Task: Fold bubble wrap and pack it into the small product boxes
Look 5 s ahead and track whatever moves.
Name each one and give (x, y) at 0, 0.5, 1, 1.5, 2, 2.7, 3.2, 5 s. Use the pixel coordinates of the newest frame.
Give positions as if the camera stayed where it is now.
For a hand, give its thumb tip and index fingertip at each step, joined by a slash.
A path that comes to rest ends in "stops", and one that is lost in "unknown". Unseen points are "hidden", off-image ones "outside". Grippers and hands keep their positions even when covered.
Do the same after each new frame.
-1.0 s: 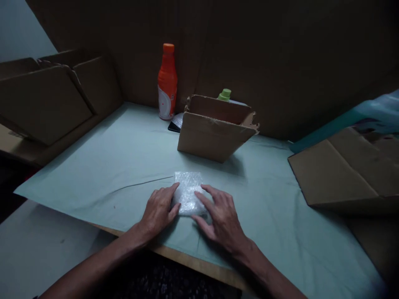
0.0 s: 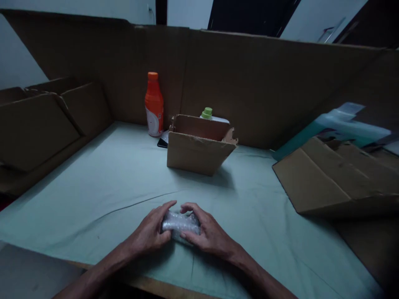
bubble wrap strip: (180, 224) (209, 214) (325, 222) (195, 176) (195, 179) (200, 178) (200, 178) hidden
cardboard box with red packets: (198, 147) (207, 147) (198, 183) (192, 190) (184, 192) (183, 192) (173, 178) outside
left hand: (164, 232)/(174, 203) (192, 144)/(199, 132) (172, 195)/(183, 198) (174, 211)/(183, 212) (172, 216)/(181, 214) (152, 213)/(159, 202) (159, 201)/(151, 179) outside
right hand: (185, 234)/(180, 209) (212, 212)/(210, 213) (309, 218)/(302, 206) (208, 176)/(203, 171) (207, 183)/(208, 184) (221, 179)/(217, 170) (206, 201)/(204, 183) outside

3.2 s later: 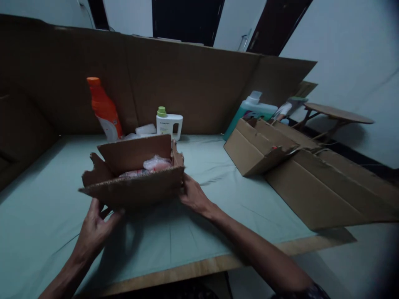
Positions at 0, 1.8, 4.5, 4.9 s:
cardboard box with red packets: (137, 176) (324, 218) (279, 179) (279, 179)
cardboard box with white carton: hidden hidden (143, 197) (155, 167)
left hand: (127, 201)/(116, 184) (289, 272)/(272, 221) (112, 225)/(110, 200) (132, 190)/(129, 184)
right hand: (172, 187)/(168, 172) (351, 256)/(327, 238) (178, 221)/(171, 198) (180, 157)/(177, 157)

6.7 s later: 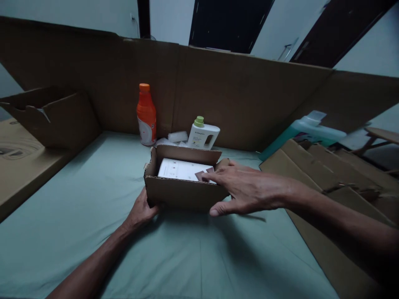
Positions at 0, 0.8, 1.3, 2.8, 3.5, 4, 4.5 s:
cardboard box with white carton: (186, 180) (178, 172) (184, 165) stops
double-layer bubble wrap: (249, 201) (249, 201) (252, 207) (200, 242) (186, 262) (179, 239) (184, 236)
left hand: (162, 202)/(158, 190) (161, 193)/(152, 184) (165, 216)/(156, 195) (189, 253)/(182, 227) (176, 267)/(175, 224) (152, 237)/(152, 224) (153, 237)/(158, 220)
right hand: (208, 215)/(199, 184) (206, 207)/(205, 183) (260, 205)/(252, 205) (219, 272)/(219, 253) (211, 277)/(204, 283) (206, 229)/(208, 233) (215, 222)/(212, 206)

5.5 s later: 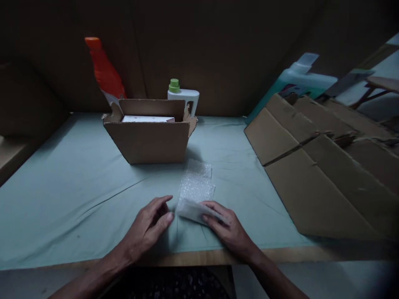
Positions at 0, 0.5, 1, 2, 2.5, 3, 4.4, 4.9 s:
cardboard box with white carton: (152, 132) (152, 132) (152, 132) (152, 132) (152, 132) (152, 132) (202, 151) (250, 138)
double-layer bubble wrap: (196, 198) (196, 192) (187, 197) (192, 186) (190, 116) (174, 118) hidden hidden
left hand: (176, 214)/(177, 199) (184, 205)/(184, 184) (179, 206)/(181, 191) (167, 186)/(163, 166) (164, 181)/(169, 174) (164, 182)/(171, 176) (178, 169)/(168, 149) (234, 165)/(223, 143)
right hand: (201, 214)/(195, 208) (205, 220)/(198, 207) (200, 219)/(195, 205) (200, 188)/(198, 183) (192, 109)/(191, 110) (178, 124)/(178, 124) (227, 172)/(229, 158) (250, 180)/(257, 164)

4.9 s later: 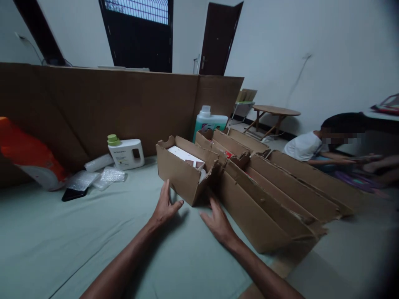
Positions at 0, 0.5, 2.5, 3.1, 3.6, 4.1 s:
cardboard box with white carton: (187, 170) (199, 162) (194, 157) stops
cardboard box with red and white pouch: hidden hidden outside (64, 259) (99, 234) (68, 223)
long bubble wrap strip: (112, 175) (112, 175) (112, 175) (106, 172) (130, 170) (147, 198)
right hand: (200, 211)/(202, 191) (202, 202)/(203, 187) (104, 289)/(93, 239) (109, 164)/(103, 165) (126, 169)/(127, 166) (107, 239)/(108, 213)

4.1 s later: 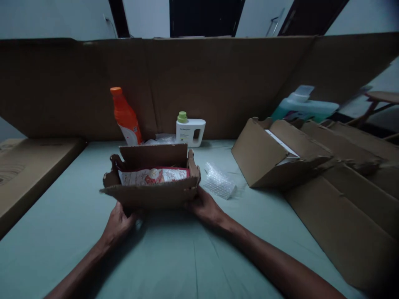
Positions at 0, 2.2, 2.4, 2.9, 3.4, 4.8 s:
cardboard box with red and white pouch: (154, 180) (165, 159) stops
long bubble wrap strip: (218, 181) (218, 181) (181, 241) outside (157, 272) (150, 235)
left hand: (139, 204)/(133, 196) (144, 189)/(135, 171) (140, 245)/(139, 234) outside (145, 284)/(145, 291) (142, 247)/(148, 231)
right hand: (182, 203)/(181, 183) (196, 179)/(196, 166) (219, 205)/(220, 195) (167, 207)/(157, 196) outside/(175, 251) (165, 260)/(158, 241)

